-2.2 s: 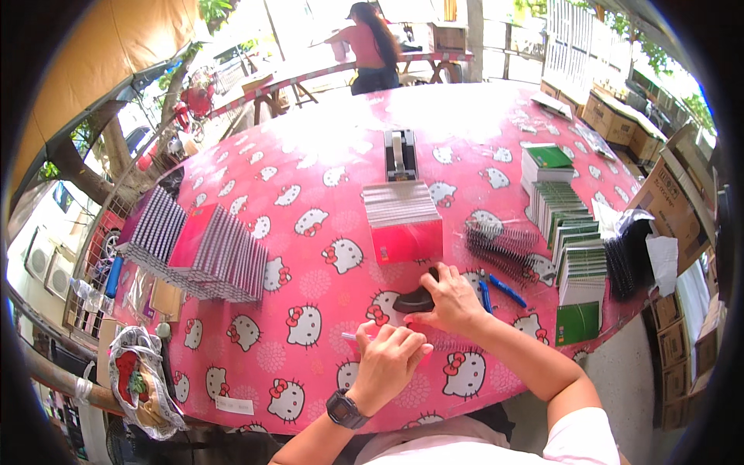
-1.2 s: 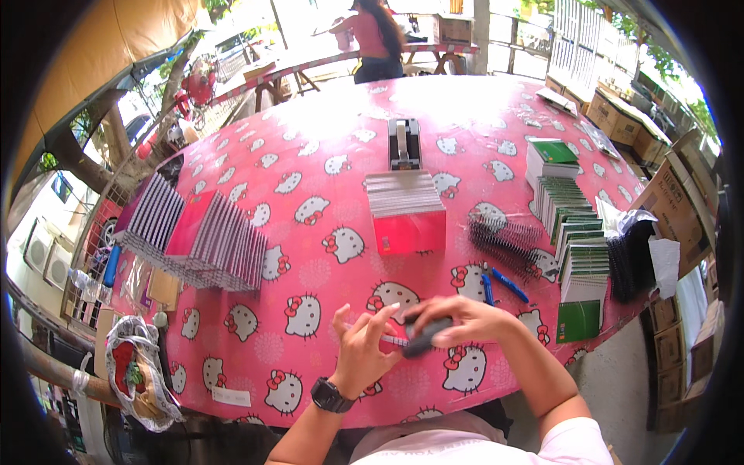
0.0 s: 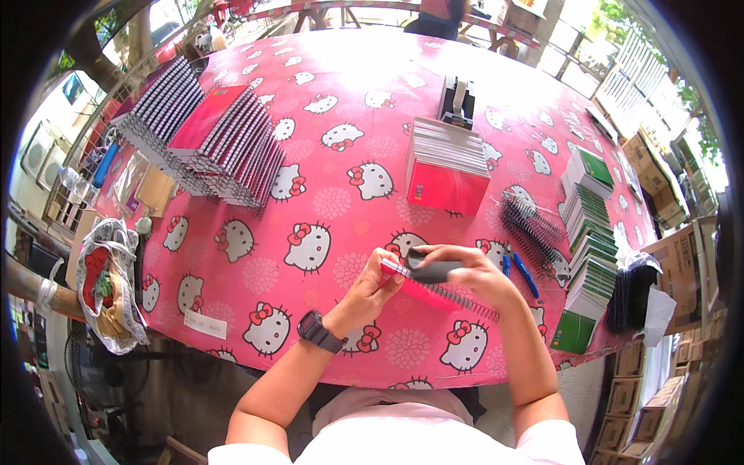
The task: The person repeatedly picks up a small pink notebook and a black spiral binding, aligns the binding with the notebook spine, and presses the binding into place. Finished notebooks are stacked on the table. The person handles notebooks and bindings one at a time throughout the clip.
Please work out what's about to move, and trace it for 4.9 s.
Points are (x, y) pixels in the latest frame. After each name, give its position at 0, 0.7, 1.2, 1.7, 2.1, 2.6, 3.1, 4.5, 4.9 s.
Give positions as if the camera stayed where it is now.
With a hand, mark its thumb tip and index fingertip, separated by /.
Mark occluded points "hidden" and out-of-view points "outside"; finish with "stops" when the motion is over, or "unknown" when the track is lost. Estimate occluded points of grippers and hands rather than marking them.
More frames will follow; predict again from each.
black rubber pad: (432, 269) (437, 251) (467, 244) stops
small pink notebook: (416, 291) (421, 288) (434, 290) (427, 296) (358, 212) (219, 111) (208, 112) stops
small pink notebook: (448, 189) (448, 189) (448, 189) (448, 189) (448, 189) (442, 186) (392, 266) (400, 277) (400, 276)
black spiral binding coil: (451, 296) (441, 291) (441, 270) (434, 273) (368, 184) hidden hidden hidden hidden
black spiral binding coil: hidden hidden hidden hidden hidden hidden hidden (517, 247) (476, 279)
left hand: (402, 275)/(396, 265) (389, 266)/(389, 253) (416, 270)/(416, 256) (417, 275)/(418, 260) (307, 177)/(300, 165) (204, 129)/(190, 120) (354, 246)/(349, 205) (417, 279)/(426, 269) (417, 281)/(428, 273)
right hand: (450, 271)/(429, 262) (439, 271)/(437, 242) (429, 272)/(435, 251) (421, 274)/(437, 264) (425, 250)/(447, 201) (451, 185)/(455, 165) (417, 261)/(423, 248) (498, 253)/(496, 240) (460, 285)/(462, 270)

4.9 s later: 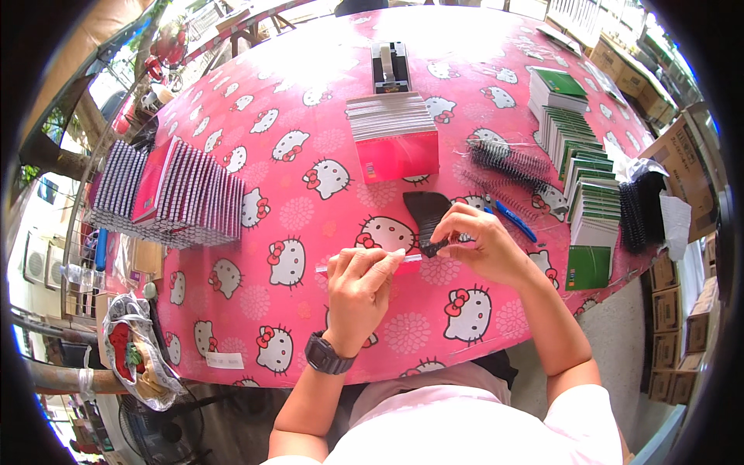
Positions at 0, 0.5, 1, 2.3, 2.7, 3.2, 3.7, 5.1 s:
black rubber pad: (427, 216) (427, 216) (427, 216) (429, 222) (438, 243) (431, 257) (425, 248) (411, 211)
small pink notebook: (372, 265) (372, 265) (372, 267) (372, 272) (373, 275) (378, 276) (396, 274) (408, 275)
black spiral binding coil: (456, 244) (456, 243) (451, 253) (458, 270) (455, 274) (434, 275) (436, 276) (409, 252)
left hand: (393, 265)/(400, 254) (389, 268)/(400, 255) (404, 268)/(400, 256) (427, 275)/(415, 261) (396, 280)/(379, 268) (403, 282)/(385, 259) (387, 275)/(366, 257) (391, 265)/(384, 251)
right hand: (441, 254)/(437, 239) (446, 242)/(433, 243) (436, 265)/(430, 248) (438, 255)/(422, 210) (461, 260)/(436, 241) (430, 266)/(423, 246) (438, 265)/(422, 246) (386, 264)/(391, 243)

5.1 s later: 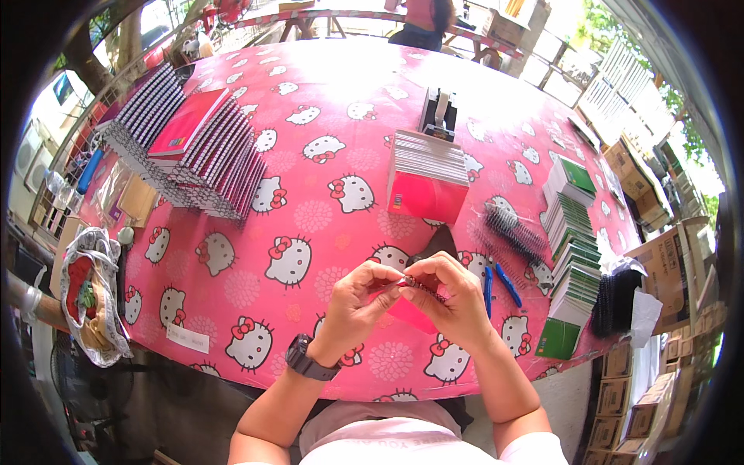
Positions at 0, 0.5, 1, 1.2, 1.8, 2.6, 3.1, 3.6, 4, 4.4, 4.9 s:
small pink notebook: (414, 307) (418, 314) (414, 302) (407, 276) (199, 105) (190, 117) stops
small pink notebook: (427, 198) (427, 198) (427, 198) (427, 198) (427, 198) (429, 183) (384, 247) (369, 249) (373, 265) stops
black spiral binding coil: hidden hidden hidden hidden hidden hidden (499, 242) (498, 232) (447, 251) (447, 258) (446, 271)
left hand: (401, 293)/(398, 279) (406, 298)/(407, 286) (408, 284)/(398, 268) (384, 263)/(377, 251) (194, 90)/(187, 83) (415, 181)/(420, 167) (380, 251)/(389, 241) (358, 251)/(374, 230) (379, 264)/(391, 249) (393, 268)/(393, 253) (398, 272)/(394, 264)
right hand: (402, 291)/(412, 273) (402, 298)/(424, 283) (412, 279)/(416, 271) (432, 261)/(433, 250) (436, 253)/(435, 243) (488, 242)/(489, 233) (481, 250)/(487, 239) (482, 256)/(472, 226) (434, 255)/(435, 235) (432, 255)/(426, 240) (430, 279)/(425, 267)

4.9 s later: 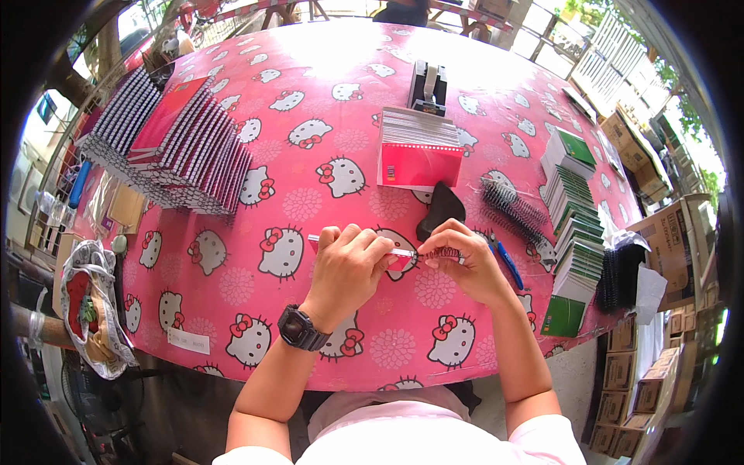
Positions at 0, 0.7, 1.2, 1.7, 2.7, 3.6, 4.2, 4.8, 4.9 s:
black rubber pad: (442, 212) (442, 212) (436, 230) (435, 247) (409, 245) (424, 232) stops
small pink notebook: (363, 251) (366, 263) (377, 267) (376, 270) (389, 269) (410, 272) (412, 276) (158, 120) (170, 113)
black spiral binding coil: (444, 253) (447, 275) (425, 291) (436, 286) (420, 278) (420, 252) (411, 248) hidden hidden
left hand: (394, 257)/(389, 249) (416, 280)/(410, 266) (402, 281)/(388, 263) (392, 281)/(389, 265) (383, 270)/(365, 249) (390, 246)/(387, 241) (404, 248)/(397, 241) (109, 137)/(106, 141) (132, 139)/(126, 144)
right hand: (428, 262)/(422, 250) (441, 241)/(443, 208) (435, 265)/(430, 226) (440, 260)/(430, 250) (429, 251)/(412, 240) (401, 256)/(407, 235) (408, 250)/(414, 240) (440, 209)/(446, 186) (439, 194)/(442, 171)

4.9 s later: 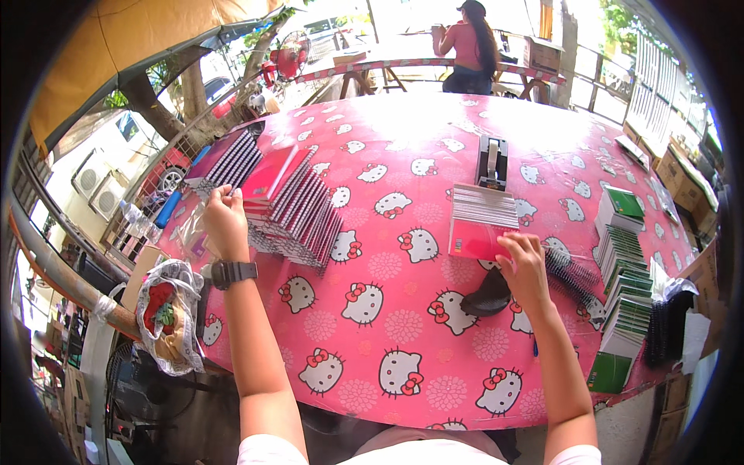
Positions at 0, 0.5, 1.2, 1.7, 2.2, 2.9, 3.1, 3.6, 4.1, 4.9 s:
black rubber pad: (487, 295) (487, 295) (487, 295) (487, 295) (487, 295) (487, 295) (487, 295) (487, 295) (491, 302) (494, 326)
small pink notebook: (481, 241) (479, 233) (457, 328) (460, 322) (458, 318) (451, 319) (452, 318) (444, 325) (449, 332) (448, 337)
black spiral binding coil: hidden hidden hidden (558, 268) (517, 317) (507, 326) (508, 324) (502, 337) (498, 354) (498, 353)
left hand: (237, 188)/(230, 191) (284, 197)/(271, 174) (450, 346)/(464, 323) (457, 328)/(473, 315) (453, 322)/(471, 310) (466, 323)/(470, 314) (464, 322)/(471, 314) (480, 340)/(484, 324) (476, 343)/(472, 327) (467, 347)/(470, 314)
right hand: (500, 261)/(502, 240) (498, 231)/(498, 220) (466, 330)/(468, 323) (555, 278)/(551, 266) (506, 323)/(505, 311) (500, 333)/(499, 321) (501, 328)/(498, 319) (500, 326)/(491, 304) (483, 324)/(492, 292) (500, 336)/(487, 324)

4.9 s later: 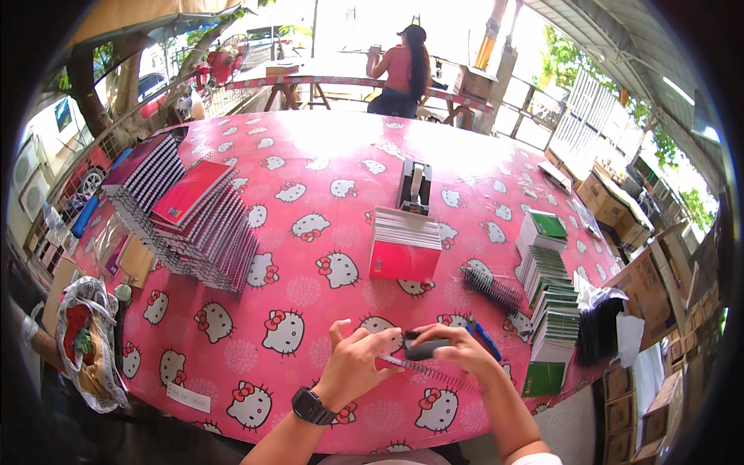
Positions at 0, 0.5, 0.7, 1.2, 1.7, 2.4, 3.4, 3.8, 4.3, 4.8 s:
black rubber pad: (425, 346) (422, 342) (419, 338) (423, 339) (421, 343) (445, 332) (439, 347) (413, 379) (430, 344) (421, 355)
small pink notebook: (380, 360) (387, 353) (386, 351) (388, 351) (391, 355) (392, 352) (384, 346) (387, 348) (389, 353) (393, 360)
black spiral binding coil: (432, 372) (447, 371) (437, 368) (444, 366) (439, 368) (440, 367) (404, 343) (424, 350) (432, 374) (431, 387)
left hand: (399, 368)/(400, 337) (390, 351)/(360, 298) (382, 346)/(365, 308) (378, 343)/(369, 329) (381, 346)/(372, 332) (386, 345)/(376, 333) (384, 345)/(371, 329) (382, 343)/(370, 330) (386, 360)/(370, 340) (385, 357)/(369, 334)
right hand: (434, 356)/(417, 344) (435, 352)/(414, 338) (435, 351)/(412, 337) (428, 352)/(414, 335) (435, 349)/(413, 339) (451, 363)/(441, 324) (437, 377)/(437, 337) (421, 406)/(404, 378) (433, 359)/(431, 340) (446, 357)/(412, 345)

